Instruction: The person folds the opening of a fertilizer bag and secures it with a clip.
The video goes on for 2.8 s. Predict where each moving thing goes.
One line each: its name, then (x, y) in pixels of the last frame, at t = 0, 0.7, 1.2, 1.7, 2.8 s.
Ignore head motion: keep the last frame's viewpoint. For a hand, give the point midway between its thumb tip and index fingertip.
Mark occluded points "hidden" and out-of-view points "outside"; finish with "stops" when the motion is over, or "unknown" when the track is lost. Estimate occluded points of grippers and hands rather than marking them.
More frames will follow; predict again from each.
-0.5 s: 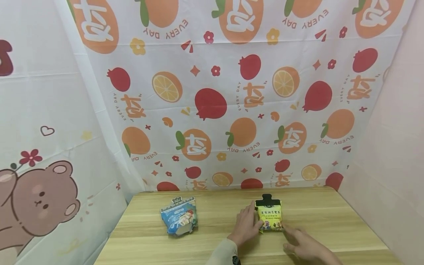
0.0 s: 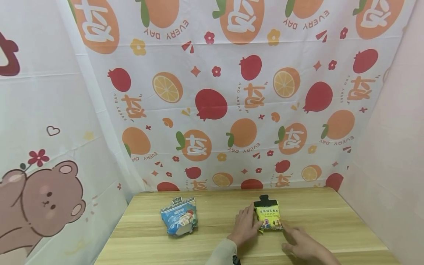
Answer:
right hand: (271, 235) (269, 233) (267, 231) (266, 228) (266, 224)

